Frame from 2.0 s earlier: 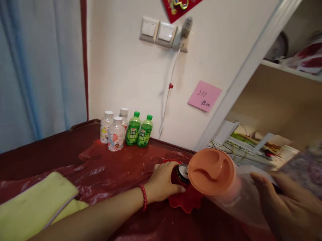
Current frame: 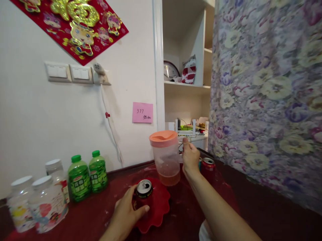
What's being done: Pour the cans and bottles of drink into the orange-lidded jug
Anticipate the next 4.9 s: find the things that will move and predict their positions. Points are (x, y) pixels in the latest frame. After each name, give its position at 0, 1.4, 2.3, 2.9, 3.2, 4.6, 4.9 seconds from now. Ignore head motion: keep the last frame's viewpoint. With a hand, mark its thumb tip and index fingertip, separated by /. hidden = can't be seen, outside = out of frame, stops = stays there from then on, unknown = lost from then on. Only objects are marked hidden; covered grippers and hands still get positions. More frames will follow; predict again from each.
clear jug with orange lid: (167, 159) (154, 156) (156, 158) stops
red can with black rim: (144, 195) (144, 197) (144, 196) (142, 201) (143, 195) (193, 169) (194, 170)
left hand: (144, 204)/(141, 184) (145, 206)/(142, 186) (145, 205)/(142, 185) (136, 185)/(132, 170) (126, 172)/(122, 164) (132, 176)/(128, 168) (133, 177)/(129, 169)
right hand: (185, 138)/(184, 150) (168, 143)/(166, 151) (169, 149)/(169, 153) (153, 178)/(157, 165) (138, 209)/(144, 174) (190, 170)/(196, 158) (193, 173)/(195, 168)

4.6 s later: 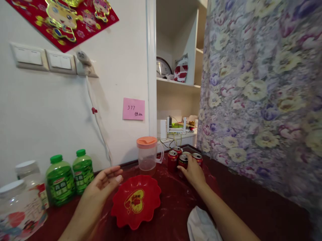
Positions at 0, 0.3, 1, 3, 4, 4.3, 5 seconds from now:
clear bottle with pink and blue cartoon label: (20, 214) (20, 214) (20, 214) (19, 221) (71, 186) (97, 173) (110, 172)
white bottle cap: (12, 187) (12, 187) (12, 187) (13, 194) (46, 163) (85, 146) (123, 159)
left hand: (123, 175)/(118, 168) (123, 176)/(119, 168) (137, 181)/(128, 167) (32, 209)/outside (74, 179)/(59, 179) (100, 167)/(90, 162) (103, 185)/(104, 164)
right hand: (181, 166)/(186, 155) (183, 169)/(185, 164) (183, 180)/(182, 175) (183, 178)/(187, 186) (182, 175)/(184, 181) (183, 163)/(183, 170) (139, 162)/(139, 166)

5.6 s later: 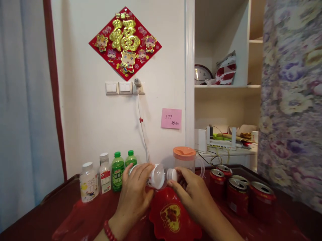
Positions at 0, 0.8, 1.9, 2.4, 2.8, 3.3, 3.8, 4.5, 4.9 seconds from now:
clear jug with orange lid: (185, 163) (185, 163) (185, 163) (185, 163) (185, 163) (185, 163) (185, 167) (186, 166) (198, 176)
clear bottle with pink and blue cartoon label: (152, 176) (152, 177) (154, 177) (149, 174) (159, 184) (166, 197) (167, 197) (168, 198) (169, 199)
left hand: (145, 185)/(156, 168) (145, 186)/(155, 169) (145, 185)/(153, 167) (152, 175)/(145, 161) (161, 186)/(155, 173) (168, 200)/(162, 184) (169, 201)/(165, 182) (168, 205)/(166, 186) (167, 211)/(166, 194)
right hand: (170, 180)/(170, 177) (173, 186)/(166, 166) (176, 180)/(173, 167) unknown

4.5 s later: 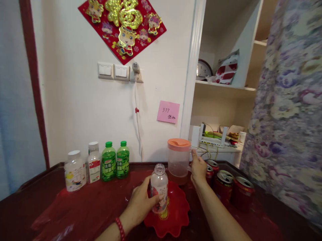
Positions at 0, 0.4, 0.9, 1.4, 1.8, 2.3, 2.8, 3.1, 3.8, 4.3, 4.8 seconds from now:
clear jug with orange lid: (179, 160) (185, 172) (189, 176) (194, 180) (198, 184) (221, 199) (224, 198) (224, 198) (218, 200) (214, 202) hidden
left hand: (159, 196)/(157, 178) (157, 201)/(156, 185) (159, 202)/(157, 185) (158, 201)/(156, 183) (157, 198)/(156, 181) (158, 195)/(155, 178) (159, 194)/(155, 178) (159, 194)/(156, 178) (158, 200)/(156, 181) (158, 203)/(157, 183) (157, 202)/(156, 184)
right hand: (193, 150)/(192, 159) (214, 146)/(217, 162) unknown

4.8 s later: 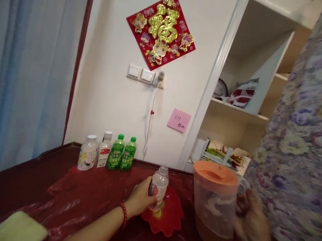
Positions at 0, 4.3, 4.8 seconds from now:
left hand: (156, 200)/(157, 183) (161, 204)/(164, 185) (159, 204)/(164, 187)

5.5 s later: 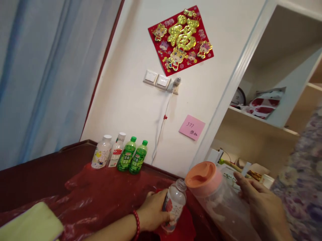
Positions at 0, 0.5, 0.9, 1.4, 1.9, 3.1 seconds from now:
clear jug with orange lid: (219, 198) (221, 196) (221, 195) (222, 194) (223, 194) (225, 195)
right hand: (235, 172)/(237, 185) (231, 167)/(237, 180) unknown

